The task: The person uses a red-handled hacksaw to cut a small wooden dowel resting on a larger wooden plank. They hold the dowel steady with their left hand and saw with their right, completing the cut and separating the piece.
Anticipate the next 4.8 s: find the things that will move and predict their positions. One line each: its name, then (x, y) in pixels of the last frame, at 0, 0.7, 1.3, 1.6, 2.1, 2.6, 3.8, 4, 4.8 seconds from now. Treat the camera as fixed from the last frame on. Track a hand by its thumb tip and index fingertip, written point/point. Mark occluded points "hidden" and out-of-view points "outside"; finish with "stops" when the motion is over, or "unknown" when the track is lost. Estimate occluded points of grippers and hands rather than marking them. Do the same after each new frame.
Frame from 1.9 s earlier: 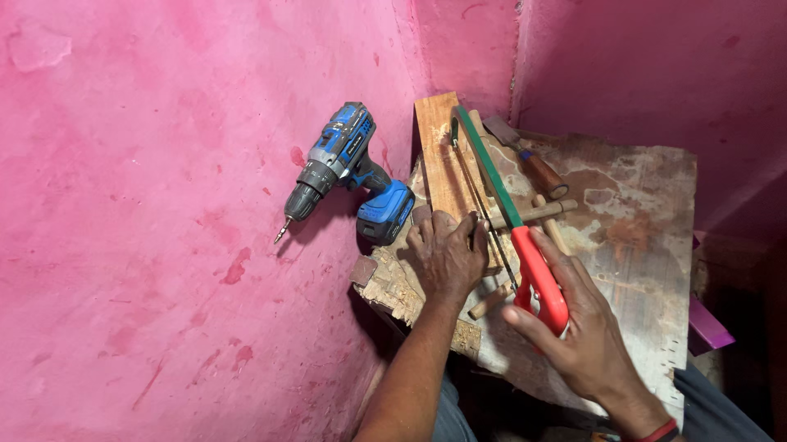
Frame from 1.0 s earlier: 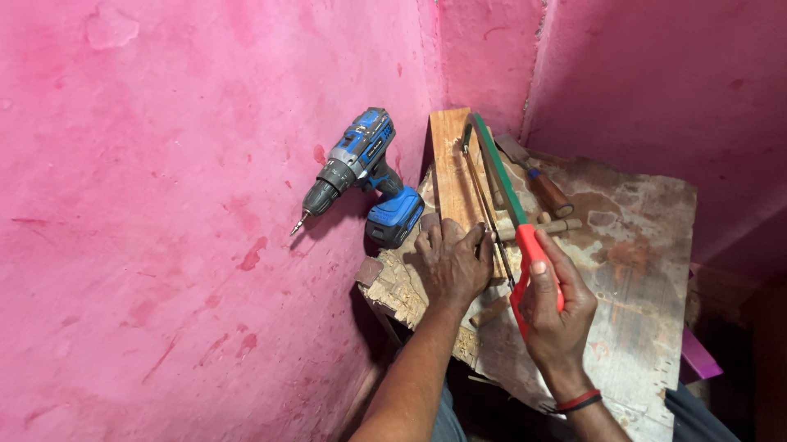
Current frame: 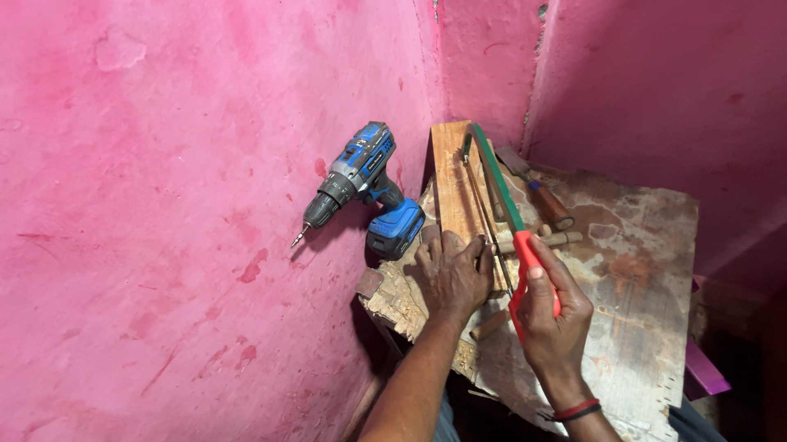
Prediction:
red-handled hacksaw with green frame: (518, 227) (532, 258) (527, 247) (526, 242) (528, 247) stops
right hand: (538, 269)/(540, 239) (556, 305)/(554, 274) (550, 295)/(549, 264) (549, 290)/(548, 261) (551, 295)/(550, 265) (549, 298)/(553, 264) (547, 300)/(549, 265) (548, 298)/(550, 264) (552, 293)/(553, 260)

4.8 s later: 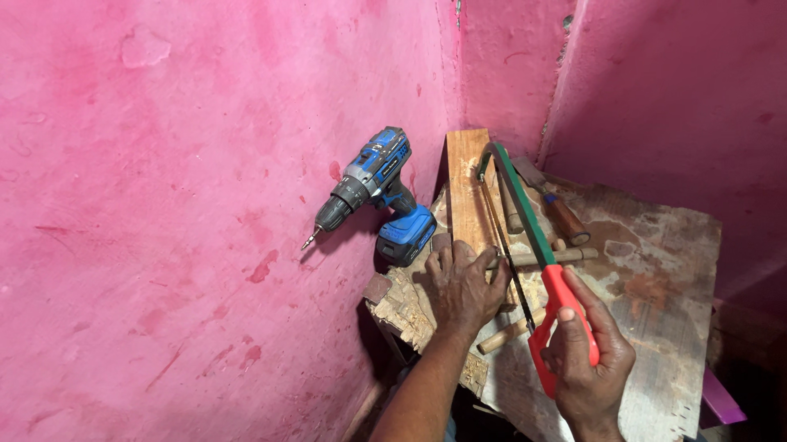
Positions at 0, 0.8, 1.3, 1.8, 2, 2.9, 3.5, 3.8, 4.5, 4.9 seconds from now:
red-handled hacksaw with green frame: (546, 260) (541, 261) (535, 242) (530, 231) (530, 231) (536, 238) (536, 238) (536, 238) (531, 233) (541, 253)
right hand: (565, 311)/(568, 276) (559, 312)/(564, 278) (551, 289)/(558, 258) (544, 272)/(549, 242) (543, 272)/(548, 243) outside/(725, 249) outside/(742, 257) (610, 319)/(599, 253) (532, 277)/(549, 242) (547, 301)/(562, 268)

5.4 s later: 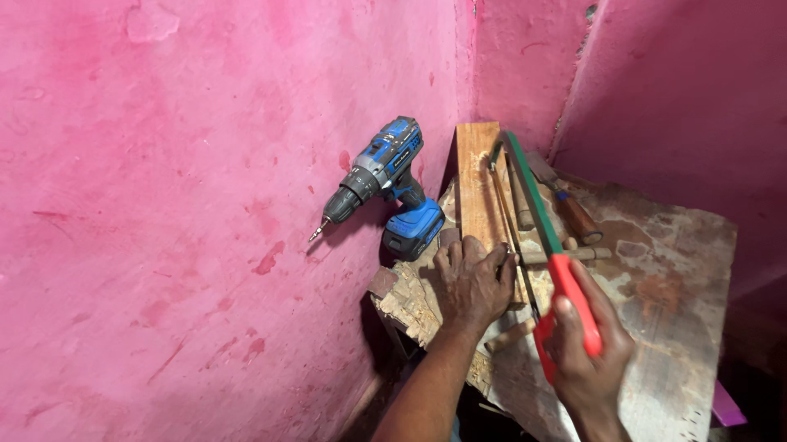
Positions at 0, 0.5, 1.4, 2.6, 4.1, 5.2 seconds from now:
red-handled hacksaw with green frame: (555, 250) (548, 246) (548, 246) (554, 264) (557, 271) (552, 249)
right hand: (561, 302)/(577, 269) (553, 294)/(569, 264) (552, 290)/(570, 260) (564, 322)/(580, 286) (562, 315)/(579, 280) (559, 298)/(575, 262)

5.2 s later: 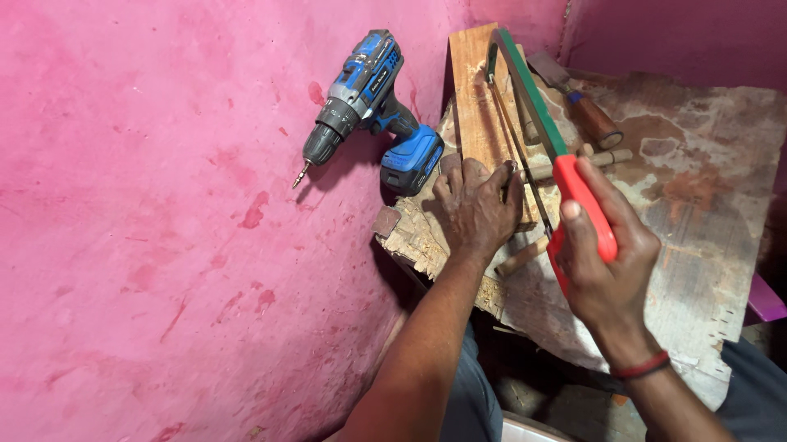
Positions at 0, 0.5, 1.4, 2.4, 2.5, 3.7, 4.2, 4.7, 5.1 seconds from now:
red-handled hacksaw with green frame: (559, 152) (558, 153) (560, 160) (558, 162) (555, 154) (569, 178) (568, 182) (567, 177) (558, 157)
right hand: (570, 208)/(588, 163) (568, 207)/(586, 164) (572, 215)/(591, 175) (569, 221)/(589, 178) (565, 209)/(583, 166) (580, 235)/(596, 189) (583, 239)/(595, 195) (582, 234)/(596, 192) (571, 211)/(587, 171)

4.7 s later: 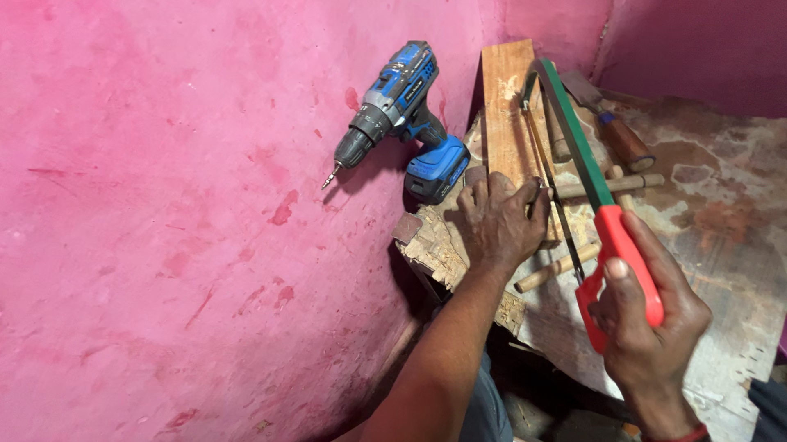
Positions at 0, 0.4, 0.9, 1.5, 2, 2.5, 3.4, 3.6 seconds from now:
red-handled hacksaw with green frame: (603, 203) (595, 182) (598, 183) (608, 212) (607, 215) (606, 215) (596, 199) (602, 201)
right hand: (614, 261)/(630, 220) (604, 237)/(623, 199) (609, 239)/(627, 202) (620, 271)/(635, 230) (619, 276)/(636, 235) (619, 279)/(635, 236) (605, 258)/(624, 215) (606, 260)/(625, 215)

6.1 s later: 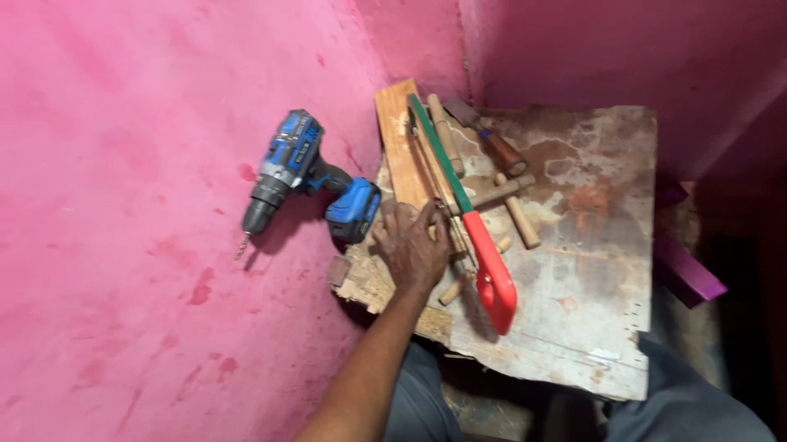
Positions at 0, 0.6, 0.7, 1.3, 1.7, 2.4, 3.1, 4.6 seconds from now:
red-handled hacksaw with green frame: (466, 209) (466, 209) (466, 209) (466, 209) (466, 209) (466, 209) (466, 209) (438, 209)
long narrow wooden strip: hidden hidden hidden hidden hidden (585, 207) (575, 197) (557, 197)
left hand: (442, 213)/(430, 199) (434, 214)/(427, 202) (430, 213)/(423, 204) (431, 213)/(422, 203) (427, 215)/(418, 205) (425, 214)/(415, 204) stops
right hand: (739, 388)/(761, 380) (738, 394)/(755, 389) (744, 399)/(761, 396) (765, 393)/(783, 395) (748, 344)/(768, 346) (583, 240)/(613, 236) (570, 226)/(606, 200) (430, 266)/(451, 218)

